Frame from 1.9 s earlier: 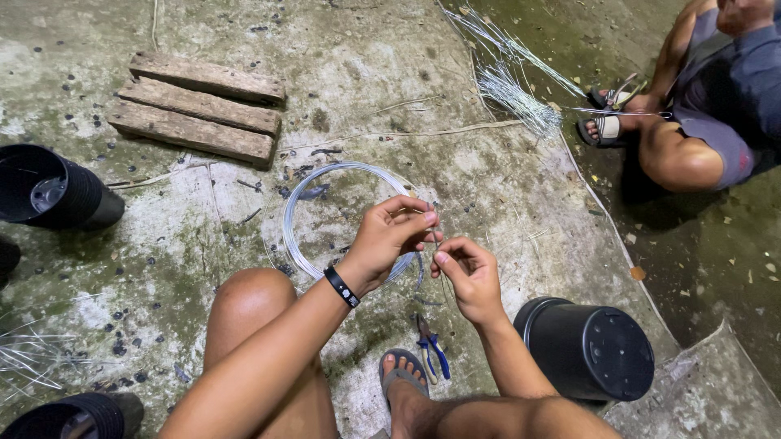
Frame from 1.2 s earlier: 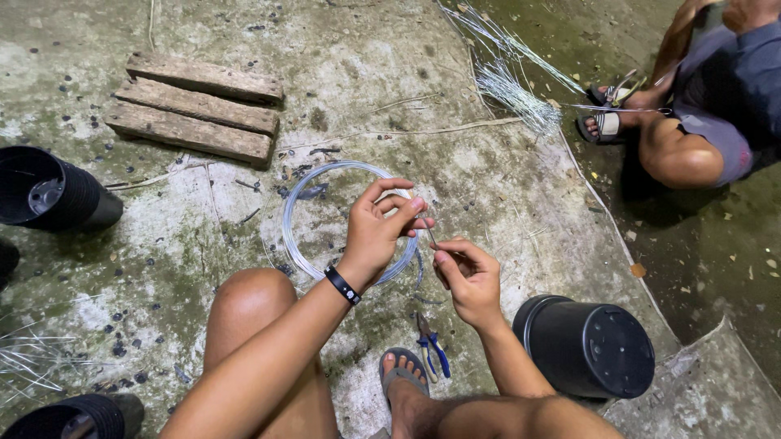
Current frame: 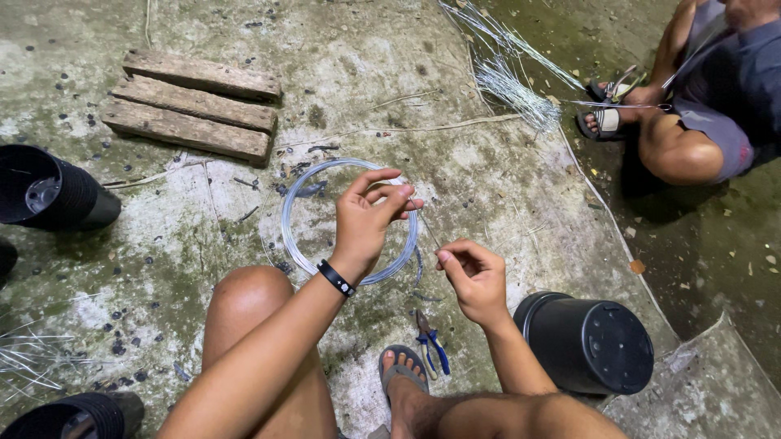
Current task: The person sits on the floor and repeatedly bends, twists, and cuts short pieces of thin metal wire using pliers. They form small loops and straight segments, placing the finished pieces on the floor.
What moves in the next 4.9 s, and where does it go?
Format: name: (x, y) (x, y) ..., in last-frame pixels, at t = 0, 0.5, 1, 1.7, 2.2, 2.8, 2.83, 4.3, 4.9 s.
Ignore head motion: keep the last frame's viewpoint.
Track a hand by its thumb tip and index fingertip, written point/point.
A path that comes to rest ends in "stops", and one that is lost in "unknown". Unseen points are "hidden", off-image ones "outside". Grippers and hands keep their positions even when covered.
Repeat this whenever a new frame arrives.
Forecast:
length of thin metal wire: (423, 224) (425, 221) (426, 217) (430, 225) (434, 228) (429, 227) (429, 227) (427, 236) (416, 245)
left hand: (404, 192)/(399, 174) (405, 190)/(399, 169) (414, 198)/(407, 176) (424, 213)/(428, 217) (435, 231)/(436, 230) (420, 214)/(421, 218) (420, 215)/(422, 218) (416, 228)/(420, 229) (406, 233)/(409, 233)

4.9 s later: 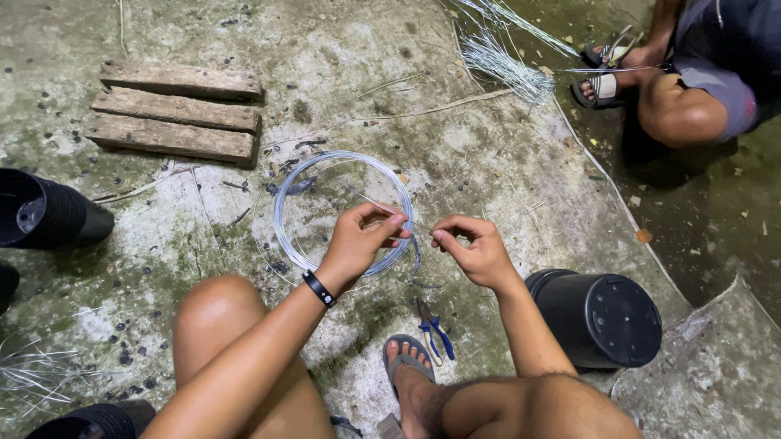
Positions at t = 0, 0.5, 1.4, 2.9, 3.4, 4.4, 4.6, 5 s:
blue-handled pliers: (431, 327) (431, 327) (431, 327) (431, 327) (433, 337) (436, 278) (427, 279) (425, 276)
length of thin metal wire: (410, 230) (407, 260) (406, 264) (402, 252) (393, 257) (398, 254) stops
left hand: (398, 219)/(401, 219) (410, 265)/(403, 258) (398, 269)/(393, 271) (400, 256)/(396, 257) (391, 256)/(388, 260) (397, 254)/(388, 257) stops
right hand: (439, 235)/(435, 235) (417, 265)/(416, 261) (429, 263)/(425, 262) (461, 254)/(466, 236) (433, 360)/(447, 340) (433, 291)/(433, 285) (426, 291)/(429, 282) (424, 288)/(427, 281)

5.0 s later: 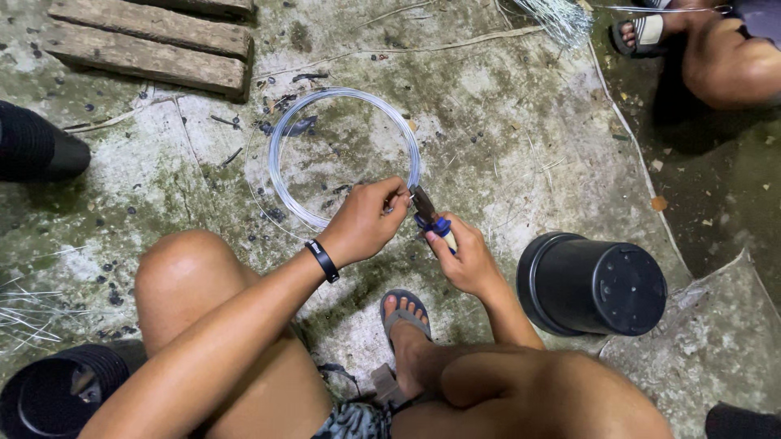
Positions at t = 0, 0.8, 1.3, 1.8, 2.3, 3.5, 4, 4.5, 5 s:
blue-handled pliers: (433, 222) (431, 216) (431, 216) (435, 216) (433, 219) (427, 226) (420, 231) (414, 230) (412, 228)
length of thin metal wire: (405, 193) (407, 197) (408, 197) (412, 201) (389, 181) (345, 122) (375, 187) (391, 202) (392, 202)
left hand: (406, 199)/(400, 199) (406, 201)/(401, 204) (406, 200)/(402, 205) (411, 205)/(408, 214) (388, 179)/(391, 195) (337, 123)/(347, 130) (402, 202)/(392, 202) (403, 204)/(399, 207) (402, 201)/(397, 208)
right hand: (431, 235)/(435, 227) (427, 229)/(434, 229) (426, 227)/(433, 229) (431, 226)/(436, 230) (431, 231)/(434, 229) (425, 239)/(431, 235) (419, 245)/(425, 238) stops

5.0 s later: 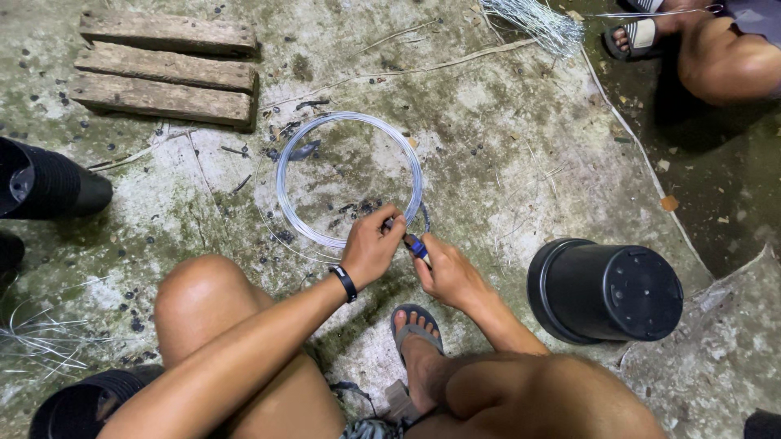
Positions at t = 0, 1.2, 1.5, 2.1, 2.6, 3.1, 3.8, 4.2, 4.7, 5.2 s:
blue-handled pliers: (415, 245) (431, 287) (432, 289) stops
length of thin metal wire: (393, 221) (375, 174) (375, 176) (370, 167) (377, 175) (399, 195) (385, 178) (389, 183) (387, 186) (376, 179)
left hand: (402, 219)/(398, 226) (378, 176)/(376, 192) (379, 178)/(378, 191) (367, 169)/(371, 179) (374, 173)/(378, 183) (399, 198)/(401, 202) (385, 185)/(397, 190) (385, 174)/(389, 169) (384, 168)/(388, 166) (362, 141)/(366, 142)
right hand: (418, 260)/(424, 251) (435, 301)/(441, 287) (390, 289)/(386, 267) (483, 256)/(477, 248) (578, 200)/(568, 203) (487, 173)/(476, 170) (427, 196)/(414, 183) (400, 215)/(392, 194) (392, 222)/(386, 211) (387, 244)/(378, 237)

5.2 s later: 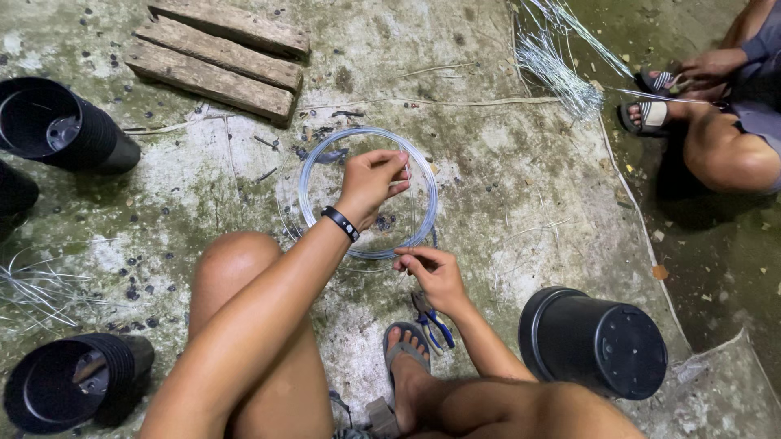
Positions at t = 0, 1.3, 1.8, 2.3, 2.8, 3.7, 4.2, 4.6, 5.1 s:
length of thin metal wire: (408, 195) (421, 209) (429, 223) (422, 211) (417, 201) (409, 192) (408, 188) (406, 185) (426, 200)
left hand: (404, 157)/(406, 159) (422, 187)/(423, 185) (429, 216)/(431, 210) (423, 197)/(423, 194) (415, 182)/(415, 178) (408, 167)/(404, 164) (407, 167)/(402, 164) (404, 164)/(399, 162) (426, 200)/(428, 191)
right hand: (405, 259)/(397, 250) (406, 253)/(398, 248) (410, 250)/(401, 246) (409, 252)/(400, 248) (408, 261)/(397, 257) (409, 266)/(402, 262) (407, 269)/(403, 261) (409, 267)/(408, 256) (419, 262)/(418, 254)

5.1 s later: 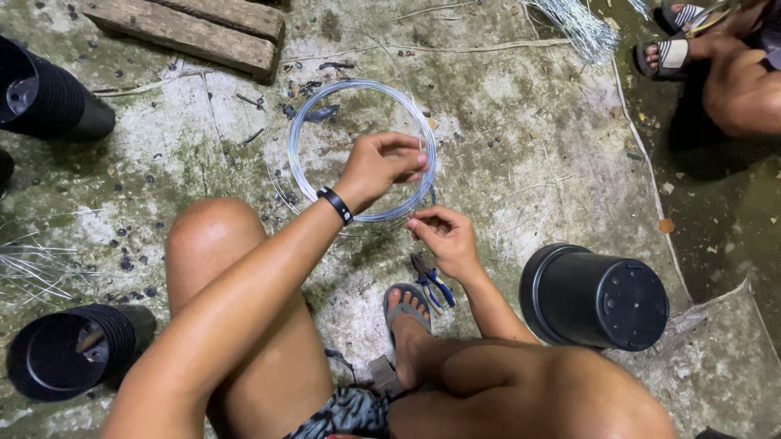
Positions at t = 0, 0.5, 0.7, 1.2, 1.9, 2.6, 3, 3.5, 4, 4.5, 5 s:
length of thin metal wire: (420, 159) (431, 175) (428, 174) (427, 172) (421, 167) (424, 170) (421, 170) (417, 168) (399, 146) stops
left hand: (419, 158)/(422, 148) (426, 178)/(429, 168) (424, 175)/(428, 165) (423, 171)/(425, 162) (422, 164)/(424, 155) (421, 169)/(422, 159) (421, 167)/(421, 158) (415, 161)/(414, 158) (400, 124)/(401, 125) (394, 119)/(397, 123) (394, 126)/(397, 127)
right hand: (413, 225)/(412, 217) (419, 217)/(418, 210) (419, 217)/(419, 208) (429, 209)/(418, 208) (414, 221)/(411, 211) (414, 215)/(416, 211) (412, 219)/(409, 212) (411, 210)/(405, 210) (404, 218)/(401, 219) (401, 222)/(396, 221) (399, 215)/(392, 216)

